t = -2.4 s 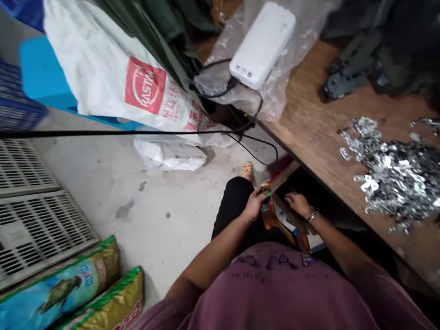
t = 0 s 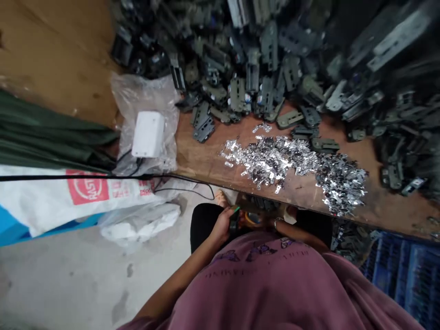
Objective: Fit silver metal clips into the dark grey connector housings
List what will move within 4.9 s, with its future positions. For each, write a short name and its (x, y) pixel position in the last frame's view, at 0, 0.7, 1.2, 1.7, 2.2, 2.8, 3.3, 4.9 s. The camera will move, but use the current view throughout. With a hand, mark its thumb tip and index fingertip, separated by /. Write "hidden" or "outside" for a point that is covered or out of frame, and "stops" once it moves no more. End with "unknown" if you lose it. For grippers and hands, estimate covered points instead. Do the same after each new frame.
dark grey connector housing: (234, 221) (251, 231) (269, 230) (276, 229) (275, 224) (268, 237) (251, 241) hidden
dark grey connector housing: (325, 145) (325, 145) (325, 145) (325, 145) (325, 145) (325, 145) (325, 145) (273, 197)
silver metal clip: hidden hidden (299, 193) (295, 206) (281, 226) hidden hidden hidden
left hand: (238, 210)/(236, 209) (259, 219)/(258, 218) (280, 221)/(277, 219) (285, 230)/(286, 217) (283, 234)/(280, 222) (278, 241)/(268, 241) (248, 221)/(257, 228) (289, 231)/(285, 220)

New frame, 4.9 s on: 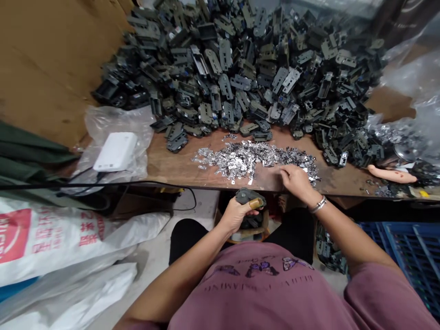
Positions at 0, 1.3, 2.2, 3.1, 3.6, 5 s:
left hand: (260, 202)/(258, 201) (257, 219)/(256, 215) (257, 209)/(252, 209) (260, 211)/(254, 209) (261, 208)/(255, 206) (259, 213)/(254, 204)

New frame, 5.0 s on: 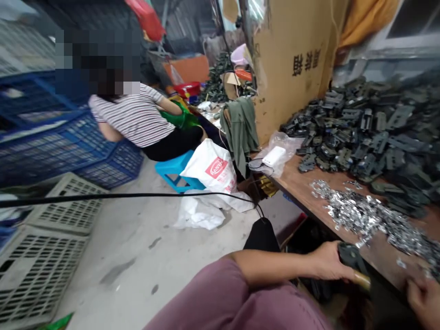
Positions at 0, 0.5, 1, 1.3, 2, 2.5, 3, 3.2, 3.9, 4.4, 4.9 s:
dark grey connector housing: (351, 258) (357, 267) (356, 279) (354, 270) (350, 272) (342, 272) (341, 265) (339, 263) (343, 262) (347, 258) (346, 265)
silver metal clip: hidden hidden hidden hidden hidden hidden hidden (370, 240) (380, 248) (357, 260) hidden
left hand: (370, 289)/(359, 271) (373, 299)/(361, 269) (366, 311)/(361, 281) (368, 298)/(357, 271) (360, 291)/(358, 271) (351, 295)/(351, 272) (354, 266)/(354, 259) (352, 259)/(347, 254) (356, 262)/(351, 254) (361, 277)/(355, 258) (349, 283)/(343, 264)

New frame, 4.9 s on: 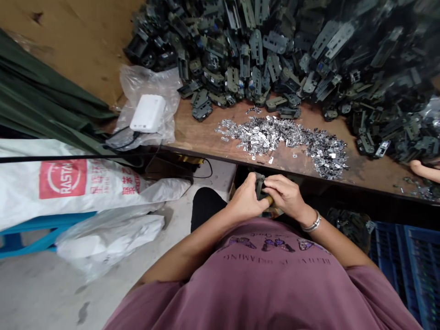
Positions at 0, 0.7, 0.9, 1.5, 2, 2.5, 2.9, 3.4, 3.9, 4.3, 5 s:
dark grey connector housing: (261, 188) (241, 191) (244, 188) hidden hidden hidden hidden hidden hidden hidden hidden
dark grey connector housing: (289, 113) (289, 113) (289, 113) (287, 114) (269, 167) (266, 174) (268, 184) (262, 192) (260, 191) (262, 195) (256, 190)
silver metal clip: hidden hidden hidden hidden hidden (290, 155) (278, 176) hidden hidden hidden hidden
left hand: (268, 198)/(260, 188) (235, 168)/(247, 181) (241, 170)/(250, 178) (259, 182)/(256, 183) (259, 164)/(268, 174) (274, 177)/(266, 175) (276, 191)/(270, 178) (271, 202)/(266, 189) (270, 202)/(260, 189) (271, 206)/(265, 192) (263, 198)/(257, 187)
right hand: (268, 188)/(262, 187) (269, 192)/(265, 193) (276, 180)/(272, 179) (294, 115)/(291, 110) (286, 155)/(277, 155) (294, 157)/(290, 157) (284, 179)/(279, 183) (280, 195)/(271, 196) (285, 187)/(281, 185) (276, 196)/(269, 191) (271, 186)/(267, 180)

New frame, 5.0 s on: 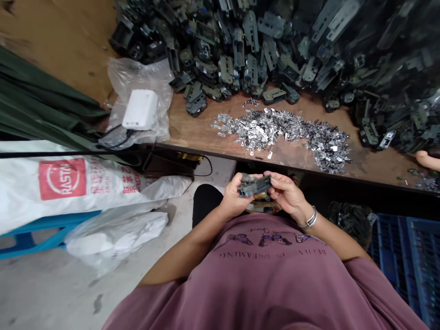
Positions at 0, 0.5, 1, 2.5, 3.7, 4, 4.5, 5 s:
dark grey connector housing: (254, 186) (248, 189) (255, 182) (237, 192) hidden hidden hidden hidden
dark grey connector housing: (274, 95) (274, 95) (274, 95) (274, 95) (270, 113) (257, 173) (258, 178) (265, 175)
silver metal clip: hidden hidden hidden hidden hidden hidden (297, 150) (288, 161)
left hand: (262, 194)/(256, 182) (256, 182)/(258, 174) (261, 177)/(259, 172) (233, 169)/(243, 181) (254, 170)/(259, 172) (267, 177)/(263, 176) (271, 182)/(265, 183) (277, 180)/(267, 173)
right hand: (269, 181)/(266, 175) (267, 167)/(263, 164) (277, 162)/(283, 167) (272, 181)/(269, 180) (277, 117)/(273, 123) (284, 160)/(278, 161) (303, 156)/(298, 158) (292, 161)/(291, 164)

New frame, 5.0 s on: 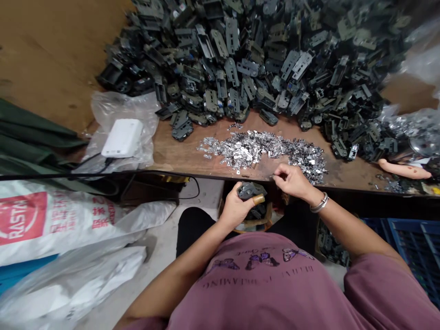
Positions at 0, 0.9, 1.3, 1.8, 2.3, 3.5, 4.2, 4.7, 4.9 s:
dark grey connector housing: (252, 192) (250, 208) (248, 207) (247, 206) (245, 206) (225, 213) (236, 205) (243, 203) (243, 204)
silver metal clip: hidden hidden hidden hidden hidden hidden (262, 171) (250, 193) (248, 198)
left hand: (263, 197)/(253, 191) (262, 216)/(255, 204) (259, 214)/(248, 205) (259, 215)/(250, 203) (257, 215)/(248, 203) (232, 202)/(233, 197) (245, 198)/(243, 194) (254, 204)/(251, 190) (256, 206)/(251, 193)
right hand: (276, 177)/(276, 180) (267, 207)/(261, 209) (271, 199)/(269, 197) (266, 203)/(266, 198) (271, 200)/(268, 193) (249, 173)/(246, 177) (263, 172)/(267, 173) (250, 191)/(252, 189) (249, 197)/(246, 198)

